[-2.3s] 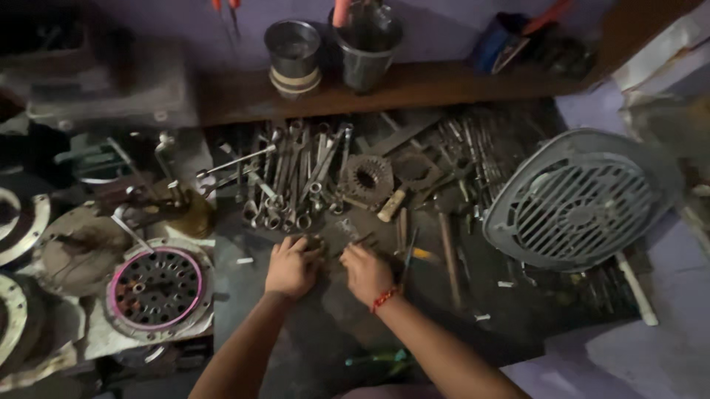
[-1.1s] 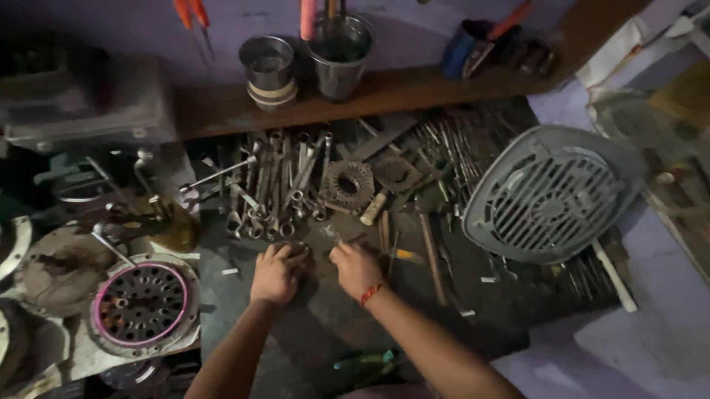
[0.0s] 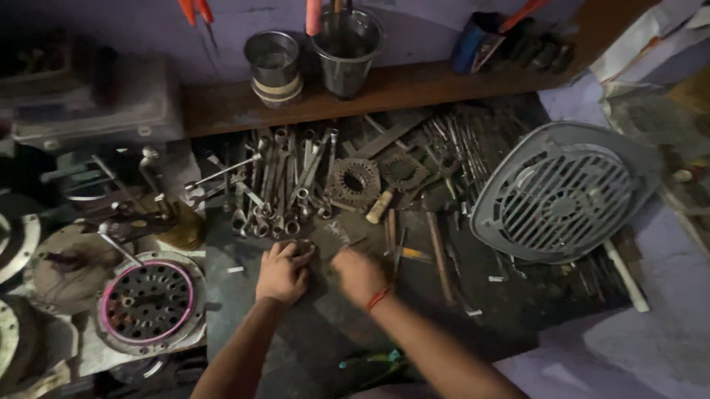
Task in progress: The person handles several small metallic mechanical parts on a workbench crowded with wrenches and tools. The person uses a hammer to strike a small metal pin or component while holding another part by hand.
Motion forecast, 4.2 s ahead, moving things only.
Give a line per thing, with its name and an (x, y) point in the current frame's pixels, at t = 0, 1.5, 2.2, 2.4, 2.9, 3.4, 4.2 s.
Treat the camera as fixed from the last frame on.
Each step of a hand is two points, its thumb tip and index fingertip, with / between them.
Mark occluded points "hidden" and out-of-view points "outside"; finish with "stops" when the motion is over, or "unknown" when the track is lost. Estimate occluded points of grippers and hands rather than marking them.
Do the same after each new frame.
left hand: (305, 272)/(313, 249) (305, 270)/(314, 249) (304, 266)/(316, 252) (307, 267)/(315, 253) (309, 270)/(311, 254) (308, 268)/(313, 251) (326, 286)/(331, 266)
right hand: (348, 260)/(342, 260) (354, 249)/(353, 247) (351, 245)/(351, 241) (355, 245)/(354, 243) (359, 257)/(358, 255) (357, 256)/(354, 254) (356, 248)/(355, 247)

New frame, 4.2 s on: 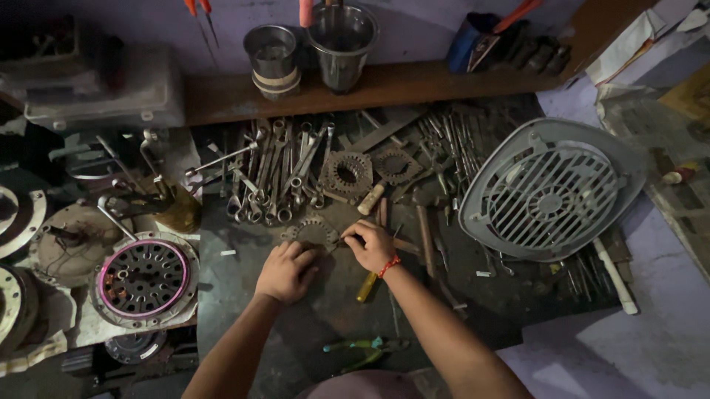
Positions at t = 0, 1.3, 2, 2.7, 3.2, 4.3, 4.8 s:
thin toothed metal stator plate: (308, 238) (310, 238) (314, 239) (312, 238) (326, 231) stops
small dark metal piece: (341, 243) (343, 241) (347, 244) (323, 259) (347, 237) (340, 240) (329, 248)
left hand: (314, 271)/(320, 252) (296, 256)/(283, 232) (303, 258)/(284, 234) (305, 259)/(288, 233) (299, 255)/(296, 243) (304, 254)/(305, 240) (301, 259)/(308, 245)
right hand: (346, 237)/(345, 235) (343, 237)/(342, 237) (344, 246)/(343, 241) (326, 267)/(324, 265) (342, 244)/(340, 243) (337, 254)/(331, 253) (331, 255)/(326, 255)

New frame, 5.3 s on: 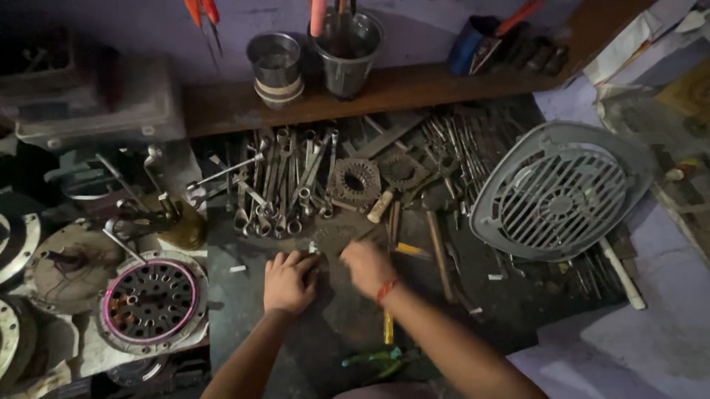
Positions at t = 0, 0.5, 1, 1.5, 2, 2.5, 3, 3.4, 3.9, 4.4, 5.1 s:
small dark metal piece: (352, 247) (358, 246) (339, 263) (350, 246) (345, 259) (335, 265) (354, 244) (347, 253) (340, 259) (350, 247) (358, 246)

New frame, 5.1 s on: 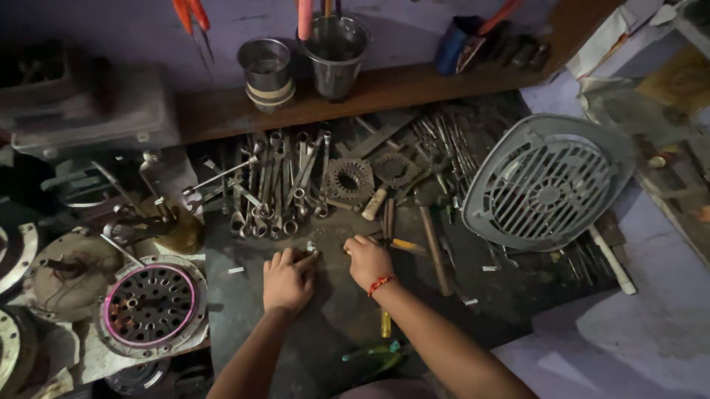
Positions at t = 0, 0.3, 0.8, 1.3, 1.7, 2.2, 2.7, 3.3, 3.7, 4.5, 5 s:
thin toothed metal stator plate: (330, 242) (331, 241) (314, 258) (331, 254) (331, 251) (327, 251) (325, 254) (329, 266) (316, 218) (333, 247) (331, 248)
small dark metal piece: (352, 245) (371, 234) (370, 236) (368, 238) (357, 253) (349, 255) (344, 261) (367, 237) (386, 236) (356, 252) (357, 256)
left hand: (310, 270)/(317, 253) (310, 275)/(317, 249) (312, 277)/(317, 256) (343, 275)/(337, 256) (327, 273)/(310, 235) (314, 269)/(313, 242) (307, 272)/(312, 247) (327, 280)/(327, 267) (301, 211)/(300, 212) (330, 276)/(306, 235) (325, 269)/(305, 240)
right hand: (350, 251)/(346, 250) (368, 242)/(367, 238) (370, 244)/(370, 240) (370, 244)/(369, 241) (358, 252)/(356, 249) (349, 256)/(348, 256) (344, 263)/(345, 263) (376, 243)/(374, 242) (387, 233)/(383, 231) (356, 258)/(355, 255) (344, 281)/(351, 265)

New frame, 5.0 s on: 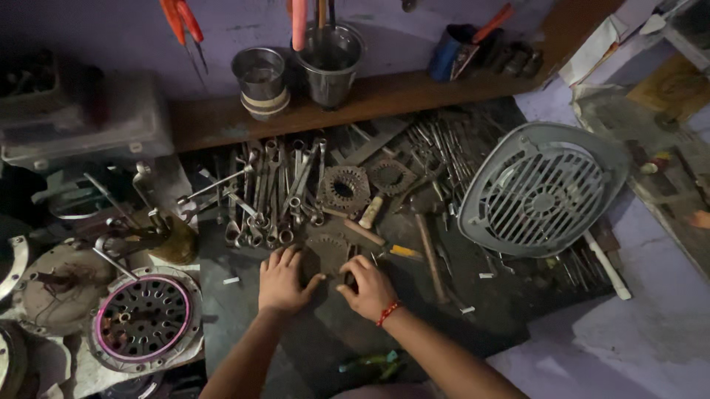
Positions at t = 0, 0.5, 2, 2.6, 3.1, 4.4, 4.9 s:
left hand: (320, 277)/(299, 248) (318, 277)/(305, 242) (322, 273)/(307, 239) (324, 275)/(306, 241) (321, 274)/(306, 242) (319, 273)/(308, 238) (344, 282)/(311, 239)
right hand: (339, 289)/(346, 272) (329, 309)/(338, 264) (319, 272)/(338, 237) (331, 300)/(345, 259) (329, 305)/(342, 265) (345, 304)/(346, 261) (340, 299)/(345, 263)

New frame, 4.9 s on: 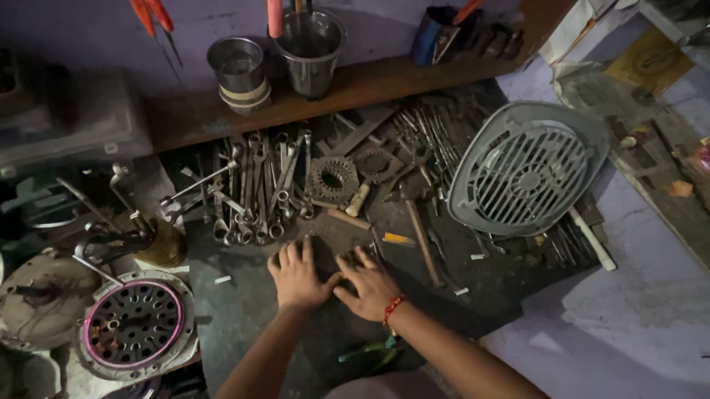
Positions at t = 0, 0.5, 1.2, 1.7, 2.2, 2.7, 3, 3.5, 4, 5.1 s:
left hand: (339, 275)/(303, 235) (344, 270)/(298, 229) (327, 270)/(305, 232) stops
right hand: (336, 292)/(340, 256) (349, 275)/(355, 240) (336, 295)/(339, 257) (330, 286)/(336, 251) (328, 287)/(333, 250) (327, 265)/(335, 235) (332, 283)/(340, 250) (330, 265)/(332, 237) (330, 261)/(332, 233) (334, 275)/(336, 246)

